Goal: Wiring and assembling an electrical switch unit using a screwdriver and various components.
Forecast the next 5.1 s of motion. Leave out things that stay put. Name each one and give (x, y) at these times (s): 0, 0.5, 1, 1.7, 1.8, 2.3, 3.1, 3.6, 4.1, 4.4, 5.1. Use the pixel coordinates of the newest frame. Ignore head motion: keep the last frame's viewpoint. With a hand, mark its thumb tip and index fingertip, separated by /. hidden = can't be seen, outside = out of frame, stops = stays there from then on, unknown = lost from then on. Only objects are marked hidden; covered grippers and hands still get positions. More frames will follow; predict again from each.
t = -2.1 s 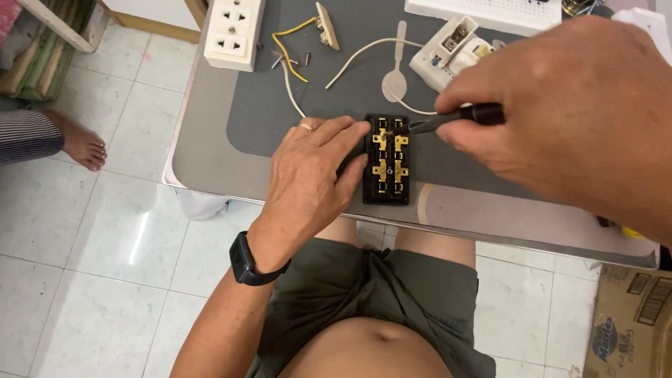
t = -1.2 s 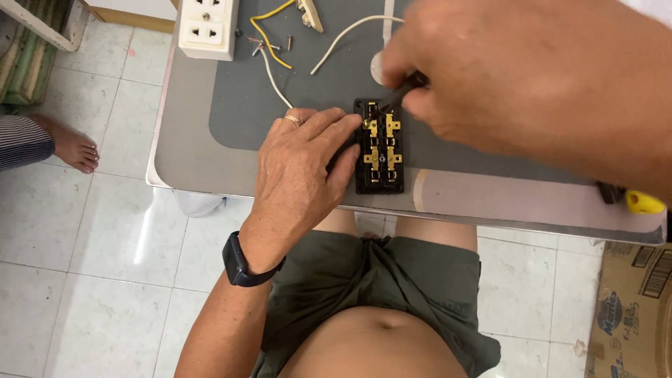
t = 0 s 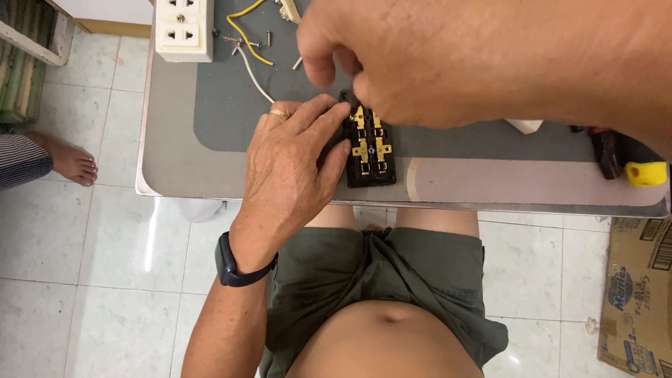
black screwdriver with blue cap: (357, 76) (375, 72) (379, 75) (386, 81) (387, 82) (533, 128) (483, 151) stops
short white wire: (251, 75) (251, 75) (251, 75) (251, 75) (251, 75) (247, 86) (404, 250) (395, 293) (413, 342) (343, 298) (379, 157)
left hand: (342, 147)/(348, 108) (340, 147)/(346, 108) (407, 218)/(448, 183) (242, 188)/(248, 160) (254, 170)/(254, 139) (265, 142)/(271, 98) (360, 265)/(348, 205) (345, 269)/(352, 255) (354, 307)/(357, 301) (307, 265)/(316, 261) (349, 160)/(363, 136)
right hand: (374, 82)/(336, 90) (374, 73)/(312, 46) (366, 51)/(311, 9) (342, 62)/(296, 12) (386, 75)/(296, 30) (487, 118)/(464, 62) (415, 218)/(406, 200) (474, 258)/(462, 290) (398, 286)/(401, 308) (424, 263)/(445, 242) (404, 152)/(384, 155)

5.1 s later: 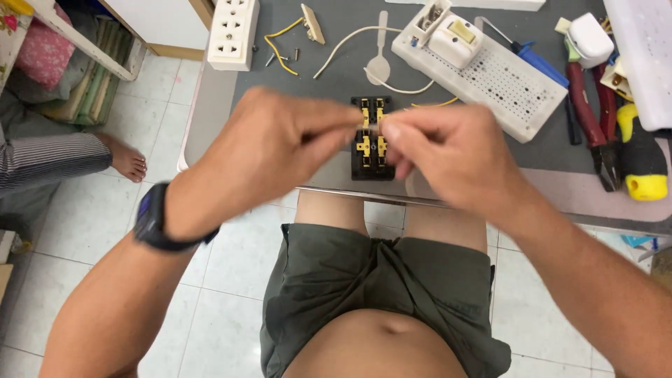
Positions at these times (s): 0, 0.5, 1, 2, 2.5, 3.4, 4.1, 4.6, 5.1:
black screwdriver with blue cap: (457, 137) (457, 137) (457, 137) (457, 137) (457, 137) (458, 129) (399, 111) (385, 116) (383, 91)
black socket base with brass contacts: (373, 139) (373, 139) (368, 135) (357, 159) (354, 159) (362, 157) (368, 157) stops
short white wire: (364, 126) (349, 112) (353, 116) (346, 146) (346, 153) (352, 145) hidden hidden hidden
small terminal screw: (359, 113) (359, 113) (359, 113) (359, 113) (359, 113) (359, 113) (359, 113) (355, 139) (359, 140)
left hand: (344, 135)/(356, 117) (331, 117)/(341, 114) (345, 120)/(349, 120) (347, 162)/(344, 154) (349, 165)/(349, 151) (351, 151)/(349, 152) (350, 152)/(351, 147) (351, 153)/(352, 147) (354, 155)/(355, 140)
right hand: (393, 137)/(378, 142) (376, 113)/(373, 114) (382, 123)/(375, 125) (358, 148)/(359, 147) (357, 160)/(352, 151) (489, 160)/(496, 144) (417, 109)/(409, 90) (408, 116)/(397, 98) (377, 101)/(372, 81)

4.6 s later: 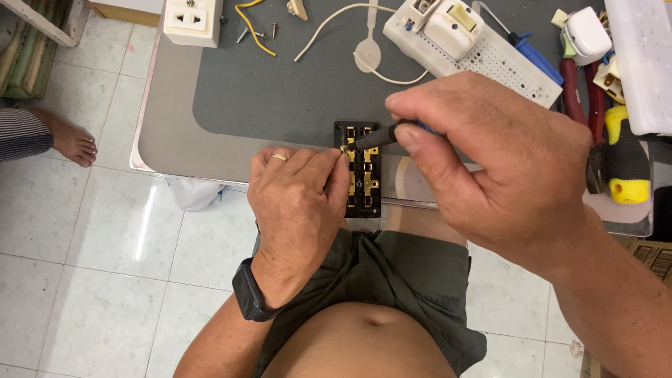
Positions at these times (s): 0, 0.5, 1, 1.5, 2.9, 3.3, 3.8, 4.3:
black screwdriver with blue cap: (386, 134) (384, 107) (372, 115) hidden hidden hidden hidden hidden
black socket base with brass contacts: (358, 170) (358, 172) (357, 174) (357, 178) (357, 195) (361, 201) (347, 189) (340, 212)
short white wire: hidden hidden (340, 222) (338, 223) (345, 231) (346, 208) (346, 182) hidden
left hand: (337, 159)/(339, 153) (341, 161)/(343, 145) (338, 160)/(351, 159) (341, 163)/(344, 168) (336, 153)/(328, 183) (344, 169)/(343, 169) (362, 182)/(344, 167) (364, 181)/(348, 169)
right hand: (409, 128)/(398, 108) (374, 109)/(369, 86) (359, 113)/(399, 99) (354, 111)/(402, 97) (362, 116)/(387, 123) (337, 112)/(391, 111) (347, 116)/(406, 106) (350, 127)/(407, 114)

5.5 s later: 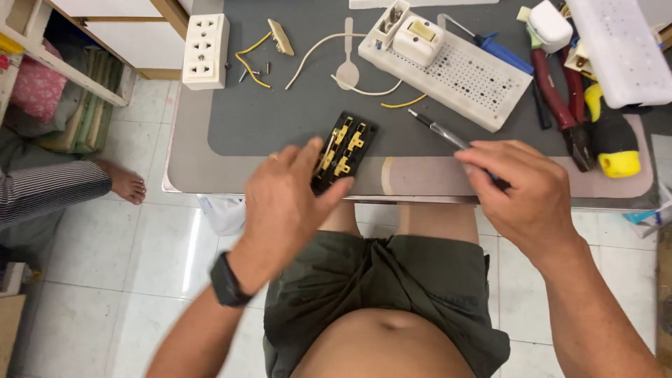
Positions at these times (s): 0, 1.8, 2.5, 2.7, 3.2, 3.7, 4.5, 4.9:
black screwdriver with blue cap: (454, 140) (458, 144) (450, 140) (461, 140) (483, 137) (495, 135) (375, 166) (369, 158)
black socket base with brass contacts: (342, 153) (378, 146) (357, 154) stops
short white wire: (327, 153) (363, 106) stops
small terminal screw: (228, 65) (228, 65) (228, 65) (228, 65) (228, 65) (259, 92) (303, 131) (311, 126)
left hand: (342, 180)/(314, 137) (374, 186)/(375, 140) (224, 62)/(219, 65) (231, 74)/(224, 89) (212, 117)/(212, 99) (228, 111)/(231, 109) (292, 131)/(298, 123) (301, 130)/(310, 123)
right hand: (477, 169)/(463, 151) (541, 246)/(532, 239) (468, 167)/(476, 145) (475, 166)/(481, 153) (504, 165)/(512, 151) (508, 159)/(520, 146) (394, 194)/(401, 173) (392, 187)/(397, 167)

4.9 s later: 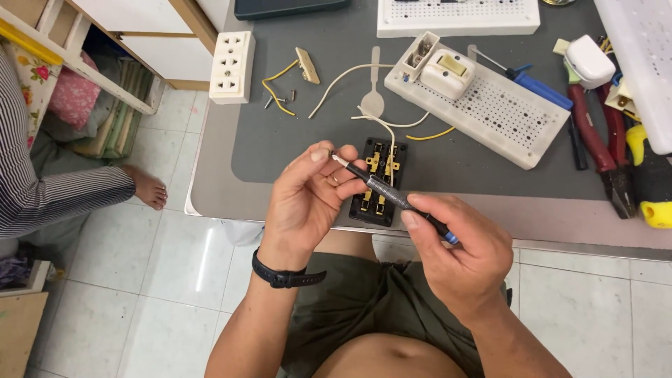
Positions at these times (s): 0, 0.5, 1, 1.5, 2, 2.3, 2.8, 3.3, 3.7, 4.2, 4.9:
black screwdriver with blue cap: (391, 195) (405, 194) (405, 180) (404, 172) (398, 132) (391, 132) (388, 135) (380, 134) (370, 129) (355, 122) (407, 113)
bent yellow wire: (266, 83) (266, 83) (266, 83) (266, 83) (266, 83) (266, 83) (266, 83) (266, 83) (266, 83) (266, 83) (270, 66)
small terminal screw: (331, 153) (344, 156) (345, 152) (342, 146) (363, 143) (367, 150) (365, 155) (366, 155) (366, 156) (368, 156) (372, 155)
left hand: (320, 155)/(330, 149) (332, 155)/(340, 153) (330, 149)/(340, 148) (317, 146)/(336, 140) (380, 216)/(352, 183) (385, 216)/(357, 183) (384, 217)/(358, 185) (387, 217)/(360, 186) (387, 218)/(360, 187) (385, 215)/(356, 185) (252, 67)/(250, 45)
right hand: (411, 217)/(416, 198) (423, 217)/(433, 198) (419, 202)/(426, 178) (425, 192)/(431, 166) (421, 134)/(408, 123) (414, 127)/(401, 127) (406, 131)/(392, 135) (401, 131)/(388, 135) (368, 122)/(364, 104) (358, 119)/(297, 66) (393, 82)/(395, 57)

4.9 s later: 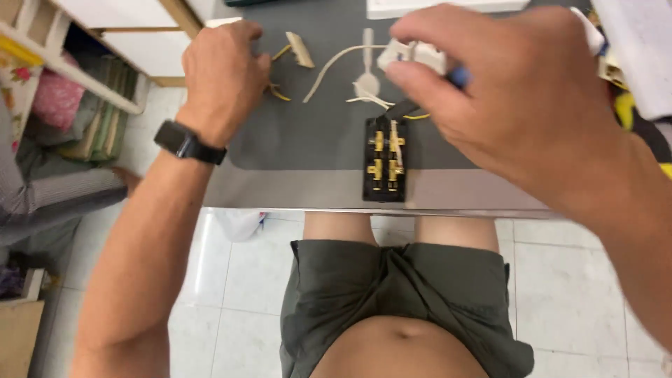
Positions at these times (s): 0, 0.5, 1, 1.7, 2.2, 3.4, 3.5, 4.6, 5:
black screwdriver with blue cap: (420, 98) (477, 153) (502, 149) stops
black socket base with brass contacts: (385, 160) (385, 160) (385, 160) (385, 160) (385, 160) (385, 160) (385, 160) (381, 173) (379, 167)
bent yellow wire: (275, 59) (266, 66) (344, 148) (376, 161) (383, 148) (368, 141) (369, 141) (360, 143) (364, 153)
left hand: (257, 60)/(255, 37) (256, 43)/(260, 24) (320, 160)/(344, 129) (365, 170)/(370, 160) (370, 155)/(373, 147) (352, 145)/(366, 145) (352, 143)/(366, 145) (359, 144)/(374, 139) (354, 160)/(368, 151)
right hand: (406, 66)/(409, 41) (496, 166)/(498, 153) (381, 134)/(378, 107) (401, 158)/(386, 155) (402, 154)/(399, 156) (389, 134)/(388, 141) (388, 134)/(387, 143) (386, 163)/(382, 155) (383, 169)/(379, 152)

